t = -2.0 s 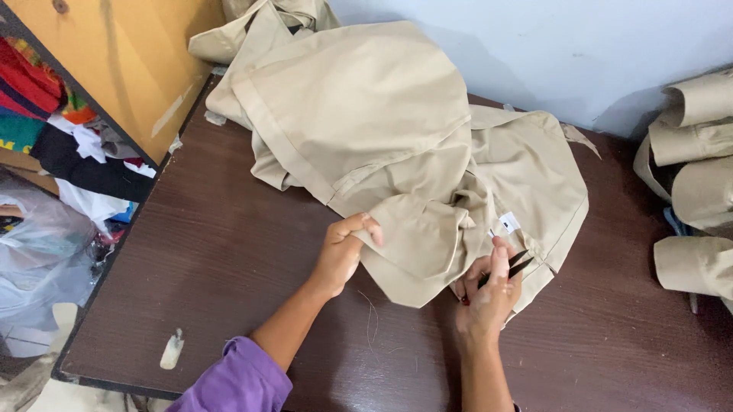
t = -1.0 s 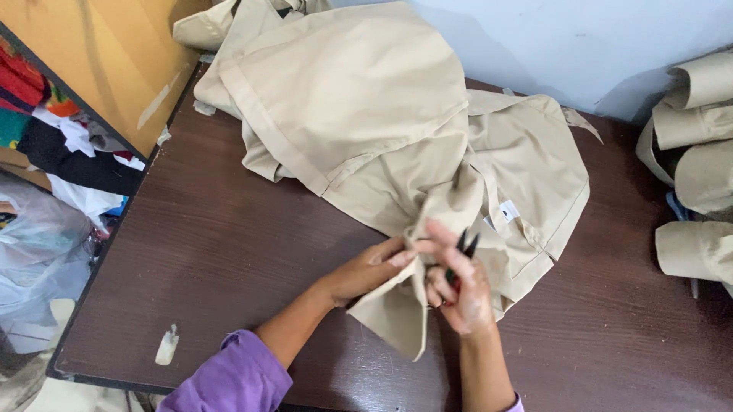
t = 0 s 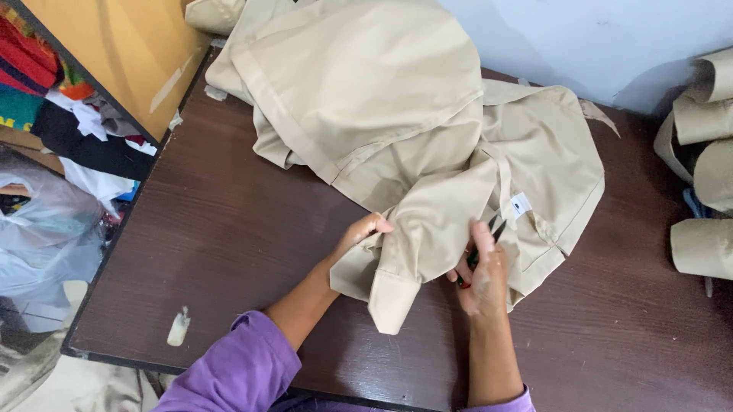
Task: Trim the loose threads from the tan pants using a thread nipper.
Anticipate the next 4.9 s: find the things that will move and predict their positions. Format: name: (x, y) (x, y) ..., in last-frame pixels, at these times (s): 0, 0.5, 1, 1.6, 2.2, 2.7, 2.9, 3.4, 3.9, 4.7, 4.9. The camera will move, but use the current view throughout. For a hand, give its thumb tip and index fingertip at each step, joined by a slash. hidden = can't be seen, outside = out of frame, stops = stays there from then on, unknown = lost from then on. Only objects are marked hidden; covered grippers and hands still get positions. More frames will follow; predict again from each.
black thread nipper: (481, 250) (519, 252) (518, 255) (411, 266) (450, 262) (454, 327) (470, 256) (462, 263) (440, 300) (447, 300) (443, 257)
left hand: (408, 221)/(416, 233) (373, 195)/(390, 197) (436, 297)/(428, 265) (383, 206)/(381, 187) (412, 252)/(428, 218) (399, 236)/(411, 209) (402, 227)/(411, 206) (413, 237)/(418, 215) (404, 230)/(413, 210) (409, 242)/(418, 226) (413, 237)/(416, 234)
right hand: (481, 220)/(463, 229) (502, 230)/(502, 235) (508, 228)/(509, 234) (387, 258)/(384, 237) (433, 245)/(432, 243) (427, 335)/(431, 342) (438, 260)/(439, 257) (432, 241)/(435, 233) (415, 304)/(423, 320) (421, 295)/(422, 305) (437, 271)/(430, 278)

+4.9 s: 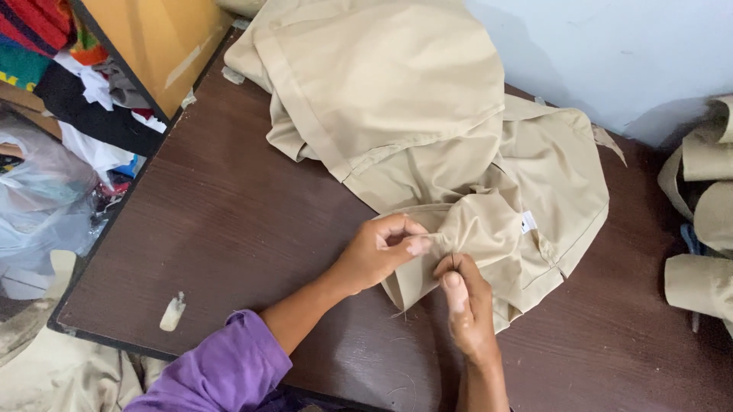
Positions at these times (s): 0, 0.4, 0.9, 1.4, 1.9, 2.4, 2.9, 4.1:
tan garment: (439, 157) (441, 153) (441, 148) (440, 149) (442, 150) (435, 160) (418, 190) (459, 196)
black thread nipper: (455, 268) (452, 267) (453, 268) (456, 270) (506, 290) (544, 259) (596, 292) (624, 363)
left hand: (426, 244)/(429, 241) (427, 240)/(435, 238) (432, 248)/(441, 245) (434, 250)/(443, 250) (441, 271)/(455, 269) (222, 132)/(226, 112) (260, 158)/(237, 113) (248, 87)/(254, 66)
right hand: (449, 282)/(438, 287) (436, 264)/(442, 275) (440, 263)/(440, 268) (446, 262)/(443, 276) (492, 260)/(479, 283) (542, 243)/(525, 240) (588, 273)/(572, 265) (602, 360)/(603, 332)

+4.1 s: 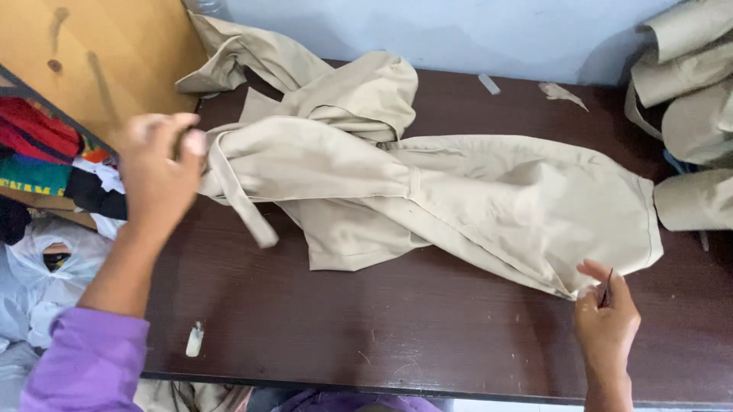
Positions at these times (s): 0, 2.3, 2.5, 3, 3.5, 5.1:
tan garment: (395, 177) outside (389, 126) (386, 152) (392, 163) (386, 172)
black thread nipper: (606, 291) hidden (603, 264) (543, 294) (544, 295) (320, 242)
left hand: (198, 139)/(198, 121) outside (199, 251)/(198, 237) (276, 210)/(268, 205) (255, 239)/(256, 230) (233, 277)/(215, 256)
right hand: (587, 293)/(580, 267) outside (606, 270)/(602, 247) (542, 309)/(548, 291) (545, 306)/(553, 291) (309, 247)/(308, 248)

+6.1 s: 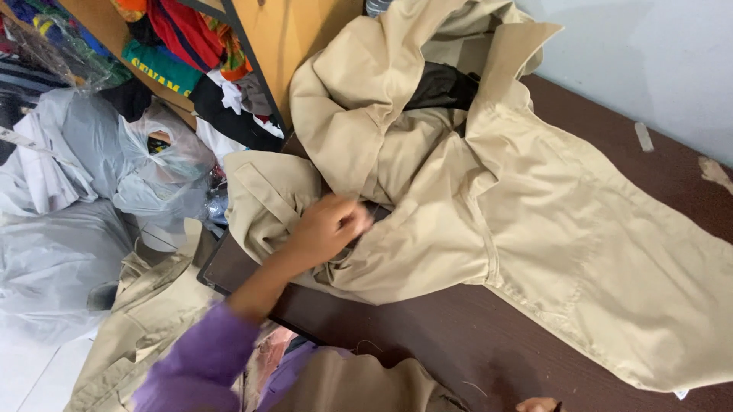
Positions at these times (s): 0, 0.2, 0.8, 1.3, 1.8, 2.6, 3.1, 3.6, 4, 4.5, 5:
tan garment: (498, 195) (498, 202) (495, 203) (459, 197) (468, 203) (473, 212) stops
black thread nipper: (565, 409) outside (618, 342) (664, 398) (508, 327) (520, 335) (514, 319) outside (561, 375) (524, 328) (482, 313)
left hand: (365, 225)/(356, 229) (272, 329)/(268, 335) (473, 256)/(495, 234) (425, 244)/(437, 220) (474, 309)/(484, 287) (483, 294)/(485, 289) (465, 287)/(468, 285) (465, 280)/(469, 276) (465, 295)/(464, 295) (461, 291)/(468, 289) (470, 293)/(473, 293)

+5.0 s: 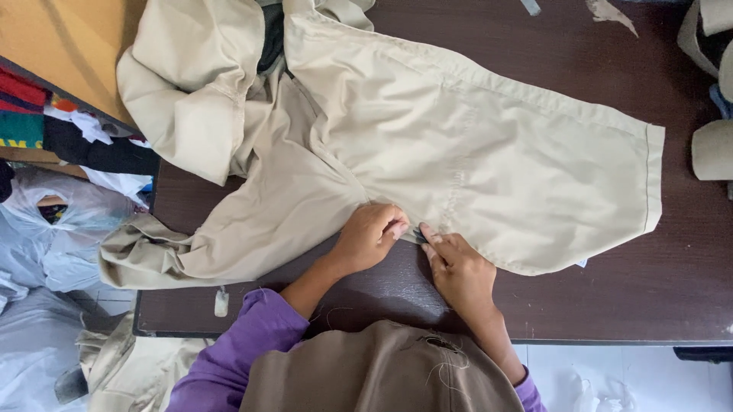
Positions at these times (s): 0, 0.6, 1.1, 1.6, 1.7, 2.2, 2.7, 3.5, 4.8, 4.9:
black thread nipper: (424, 238) (447, 240) (448, 241) (441, 229) (418, 220) (416, 216) (412, 217) (419, 227) (385, 227) (403, 225)
left hand: (404, 224)/(406, 223) (405, 229)/(407, 230) (382, 224)/(382, 227) (240, 340)/(259, 331) (274, 307)/(291, 293) (362, 224)/(357, 227) (356, 220)/(356, 216) (347, 225)/(350, 220) (340, 231)/(339, 228) (329, 256)/(330, 254)
right hand: (422, 245)/(426, 242) (434, 239)/(439, 218) (434, 240)/(439, 219) (428, 231)/(429, 205) (410, 222)/(409, 196) (404, 216)/(411, 195) (400, 218)/(406, 198) (401, 225)/(404, 205) (371, 224)/(376, 228) (380, 220)/(382, 216)

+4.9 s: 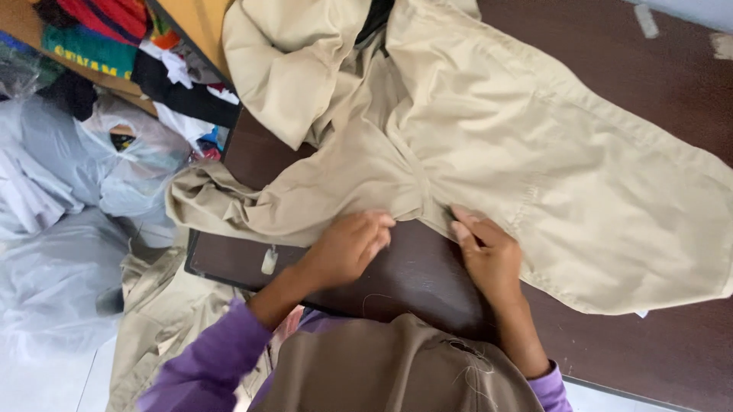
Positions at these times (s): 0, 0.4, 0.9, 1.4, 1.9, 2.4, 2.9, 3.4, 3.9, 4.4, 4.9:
black thread nipper: (467, 229) (509, 242) (570, 261) (512, 231) (525, 277) (518, 254) (513, 257) (512, 256) (509, 256) (510, 257) (479, 247)
left hand: (384, 242)/(383, 240) (271, 349)/(276, 339) (343, 336)/(342, 330) (468, 229)/(473, 217) (466, 236)/(464, 231) (469, 231)/(465, 232) (458, 223)/(462, 222) (458, 231)/(463, 229) (456, 229)/(460, 231) (457, 230)/(457, 230) (463, 227)/(466, 225)
right hand: (444, 219)/(447, 215) (492, 238)/(494, 217) (552, 258)/(545, 244) (515, 242)/(518, 230) (501, 274)/(498, 280) (506, 248)/(507, 225) (494, 249)/(499, 229) (496, 250)/(501, 230) (491, 249)/(497, 232) (491, 252)/(496, 235) (484, 259)/(484, 252)

